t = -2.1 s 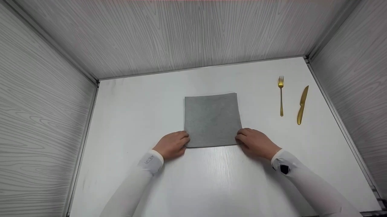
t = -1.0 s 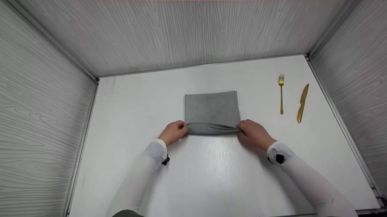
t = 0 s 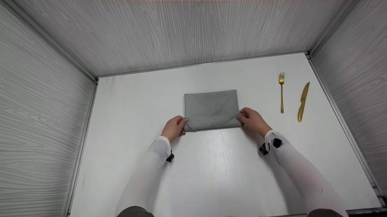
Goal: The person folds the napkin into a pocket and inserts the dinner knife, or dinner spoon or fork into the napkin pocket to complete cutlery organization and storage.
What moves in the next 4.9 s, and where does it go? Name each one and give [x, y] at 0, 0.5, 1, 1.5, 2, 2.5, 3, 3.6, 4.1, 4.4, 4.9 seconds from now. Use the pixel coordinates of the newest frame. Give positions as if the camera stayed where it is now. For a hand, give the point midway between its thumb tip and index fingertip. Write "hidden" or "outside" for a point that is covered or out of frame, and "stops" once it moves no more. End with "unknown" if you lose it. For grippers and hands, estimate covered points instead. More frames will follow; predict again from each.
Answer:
left hand: [185, 119] [183, 115] [184, 112] [185, 112] [184, 111] [184, 111] [184, 110] [183, 110] [195, 112] [198, 124] [200, 124]
right hand: [234, 112] [234, 110] [235, 108] [235, 107] [234, 107] [235, 107] [234, 107] [235, 108] [235, 107] [235, 107] [212, 121]

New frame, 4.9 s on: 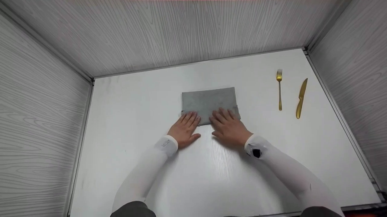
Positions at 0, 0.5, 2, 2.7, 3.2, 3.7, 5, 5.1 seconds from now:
left hand: [198, 123] [198, 121] [199, 121] [199, 121] [196, 114] [178, 92] [184, 94] [185, 94]
right hand: [210, 120] [205, 124] [219, 121] [219, 121] [221, 114] [232, 86] [227, 87] [227, 87]

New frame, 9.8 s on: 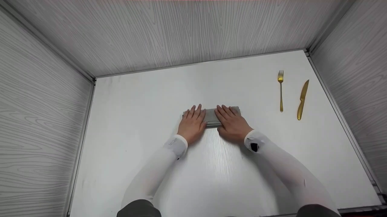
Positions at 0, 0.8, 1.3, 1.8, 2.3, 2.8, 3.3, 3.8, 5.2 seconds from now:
left hand: [203, 113] [203, 115] [202, 114] [202, 114] [195, 117] [195, 117] [195, 116] [196, 117] [184, 118]

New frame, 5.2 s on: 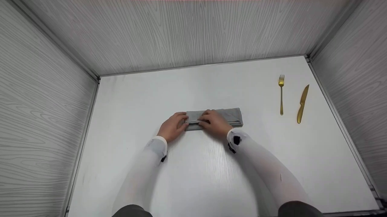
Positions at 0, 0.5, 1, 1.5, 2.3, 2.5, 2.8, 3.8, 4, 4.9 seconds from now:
right hand: [196, 120] [198, 111] [198, 108] [197, 109] [195, 113] [195, 113] [195, 115] [192, 121] stops

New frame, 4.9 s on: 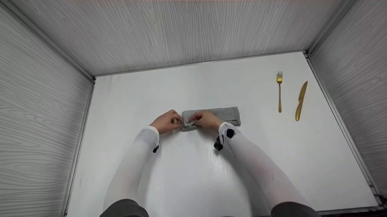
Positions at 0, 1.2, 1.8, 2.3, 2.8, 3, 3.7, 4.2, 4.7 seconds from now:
left hand: [180, 123] [180, 111] [180, 110] [181, 109] [185, 109] [192, 113] [196, 109] [199, 110] [201, 113]
right hand: [190, 120] [193, 123] [193, 117] [191, 116] [193, 115] [207, 107] [219, 108] stops

